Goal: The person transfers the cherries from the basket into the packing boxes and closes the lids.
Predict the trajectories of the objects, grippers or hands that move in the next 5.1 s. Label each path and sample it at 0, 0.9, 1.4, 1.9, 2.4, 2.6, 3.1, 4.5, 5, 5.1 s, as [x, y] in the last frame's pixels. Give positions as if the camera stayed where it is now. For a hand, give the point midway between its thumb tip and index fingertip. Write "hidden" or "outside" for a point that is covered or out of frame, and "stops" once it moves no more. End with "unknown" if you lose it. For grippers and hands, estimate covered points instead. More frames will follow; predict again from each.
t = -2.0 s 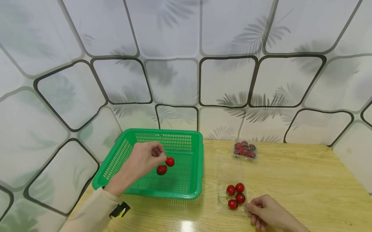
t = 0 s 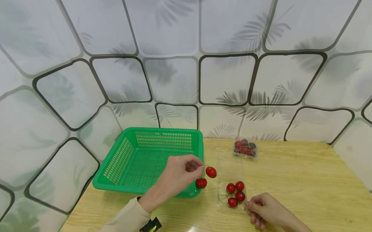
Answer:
pair of red cherries on a stem: [206, 177] [221, 186] [222, 191] [225, 192] hidden hidden hidden [229, 193] [234, 199] [234, 199]
clear plastic clamshell box with cherries: [232, 194] [232, 194] [232, 194] [232, 194] [232, 194] [232, 194] [232, 194] [237, 195] [243, 199] [243, 200]
left hand: [204, 168] [219, 179] [222, 183] [225, 185] [227, 189] [229, 189] [233, 192] [230, 205] [229, 220] [229, 219]
right hand: [246, 209] [246, 209] [245, 209] [245, 209] [245, 209] [244, 208] [245, 208] [252, 212] [259, 218] [259, 219]

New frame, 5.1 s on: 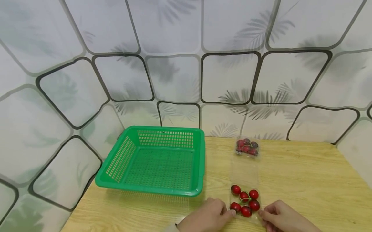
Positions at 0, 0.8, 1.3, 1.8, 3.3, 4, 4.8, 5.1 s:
pair of red cherries on a stem: [235, 198] [236, 189] stops
clear plastic clamshell box with cherries: [245, 200] [246, 200] [246, 199] [246, 198] [247, 191] stops
left hand: [231, 218] [231, 217] [232, 218] [233, 218] [234, 209] [234, 207] [233, 201] [234, 202]
right hand: [261, 218] [263, 184] [259, 167] [259, 163] [264, 167] [260, 182] [258, 190] [260, 189]

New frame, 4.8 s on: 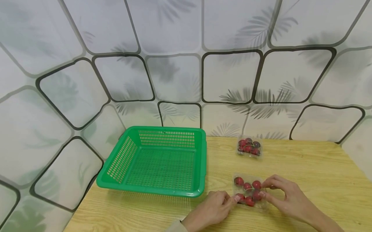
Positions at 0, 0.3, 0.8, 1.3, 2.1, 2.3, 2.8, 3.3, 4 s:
right hand: [260, 190] [262, 190] [268, 198] [268, 207] [268, 209] [267, 210] [267, 209] [267, 210] [269, 213]

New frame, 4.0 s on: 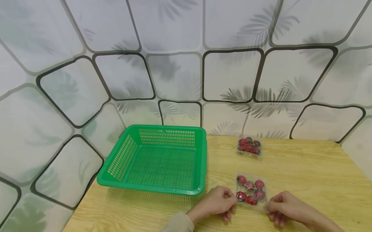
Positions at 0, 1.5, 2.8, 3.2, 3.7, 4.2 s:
pair of red cherries on a stem: [241, 188] [250, 189] [270, 172] [273, 169] [274, 168] [275, 164]
clear plastic clamshell box with cherries: [251, 191] [259, 191] [278, 176] [281, 173] [283, 172] [283, 168]
green plastic basket: [158, 159] [157, 160] [153, 147] [149, 144] [144, 142] [143, 142]
left hand: [235, 204] [175, 193] [167, 174] [163, 170] [158, 167] [157, 167]
right hand: [268, 211] [256, 197] [278, 182] [281, 179] [282, 178] [283, 174]

